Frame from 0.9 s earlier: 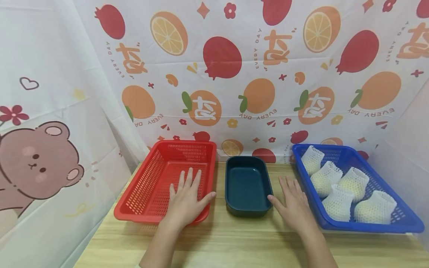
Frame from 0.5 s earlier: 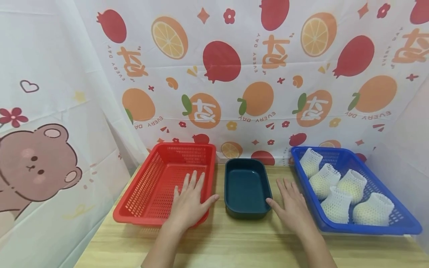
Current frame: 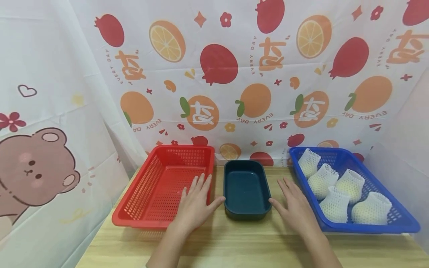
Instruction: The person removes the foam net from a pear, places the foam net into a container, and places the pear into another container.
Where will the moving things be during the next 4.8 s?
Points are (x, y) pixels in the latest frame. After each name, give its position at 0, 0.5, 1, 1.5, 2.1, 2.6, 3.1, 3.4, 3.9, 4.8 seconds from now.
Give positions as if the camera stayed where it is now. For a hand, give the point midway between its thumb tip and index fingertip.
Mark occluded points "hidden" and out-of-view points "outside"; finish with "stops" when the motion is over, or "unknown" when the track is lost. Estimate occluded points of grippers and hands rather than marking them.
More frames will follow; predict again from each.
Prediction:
yellow pear: (333, 211) (333, 211) (333, 211) (333, 211) (333, 211) (329, 210) (329, 209) (329, 209) (328, 209) (316, 206)
white foam net sleeve: (335, 205) (335, 205) (335, 205) (335, 205) (335, 205) (334, 202) (330, 204) (331, 204) (330, 205) (317, 202)
left hand: (206, 187) (218, 189) (231, 190) (249, 197) (266, 205) (284, 216) (289, 224) (289, 226) (289, 231) (285, 223)
right hand: (263, 190) (277, 190) (288, 189) (310, 187) (321, 188) (326, 192) (324, 197) (325, 198) (327, 198) (321, 192)

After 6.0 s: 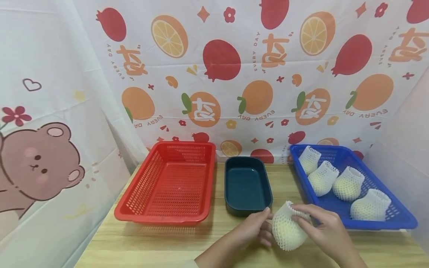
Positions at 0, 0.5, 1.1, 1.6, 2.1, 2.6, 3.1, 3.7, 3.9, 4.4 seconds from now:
yellow pear: (289, 232) (281, 236) (266, 241) (254, 239) (248, 238) (247, 236) stops
white foam net sleeve: (290, 226) (282, 230) (268, 235) (256, 233) (250, 232) (249, 230) (247, 228) stops
left hand: (264, 214) (259, 223) (246, 227) (234, 226) (231, 224) (229, 224) (228, 222) (229, 216) (228, 215) (227, 212)
right hand: (283, 217) (275, 221) (259, 223) (246, 222) (239, 220) (238, 218) (233, 216) stops

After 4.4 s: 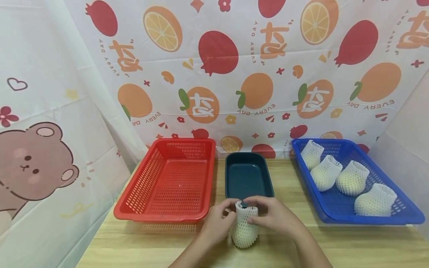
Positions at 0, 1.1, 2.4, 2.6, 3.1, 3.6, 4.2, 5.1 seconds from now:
white foam net sleeve: (245, 225) (245, 226) (245, 226) (245, 225) (246, 223) (247, 219) (246, 214) (243, 206)
left hand: (227, 209) (234, 210) (234, 209) (234, 208) (236, 209) (236, 212) (234, 210) (231, 204)

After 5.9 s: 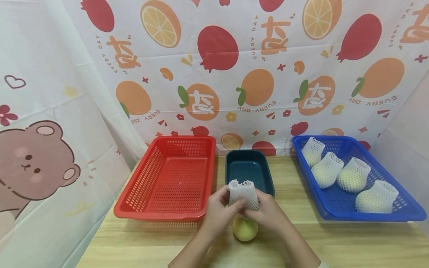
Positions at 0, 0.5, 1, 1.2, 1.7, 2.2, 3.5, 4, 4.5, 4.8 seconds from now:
white foam net sleeve: (243, 197) (244, 192) (242, 189) (240, 187) (244, 185) (250, 183) (250, 182) (249, 185) stops
left hand: (233, 195) (236, 186) (230, 181) (227, 179) (224, 178) (227, 179) (224, 176) (232, 183) (234, 189) (237, 192)
right hand: (228, 203) (229, 197) (230, 190) (230, 188) (240, 182) (252, 174) (252, 175) (247, 178) (245, 181) (245, 182)

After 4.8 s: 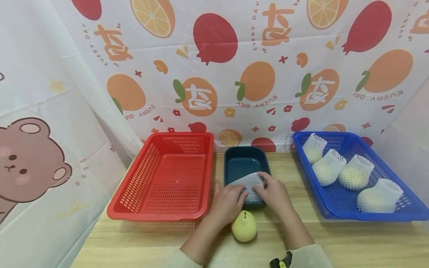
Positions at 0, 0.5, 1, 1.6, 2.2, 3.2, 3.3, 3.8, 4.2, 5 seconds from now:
white foam net sleeve: (247, 187) (247, 188) (247, 189) (247, 190) (247, 189) (249, 192) (249, 192) (249, 192) (249, 192) (253, 193)
left hand: (236, 191) (236, 194) (235, 195) (235, 195) (237, 194) (238, 211) (237, 214) (236, 216) (237, 216) (236, 209)
right hand: (244, 180) (242, 180) (245, 177) (240, 192) (240, 193) (238, 193) (238, 194) (238, 193) (237, 192) (235, 189)

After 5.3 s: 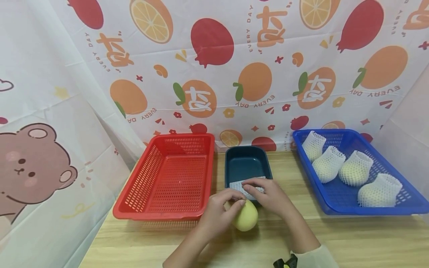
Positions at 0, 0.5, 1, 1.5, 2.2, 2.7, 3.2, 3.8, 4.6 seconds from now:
yellow pear: (245, 216) (239, 210) (229, 204) (224, 194) (215, 187) (205, 183) (190, 184) (188, 193) (190, 197)
left hand: (234, 201) (227, 194) (218, 190) (214, 182) (211, 181) (200, 177) (186, 179) (184, 190) (184, 198)
right hand: (232, 186) (221, 195) (212, 200) (208, 192) (201, 185) (193, 183) (182, 187) (178, 196) (179, 204)

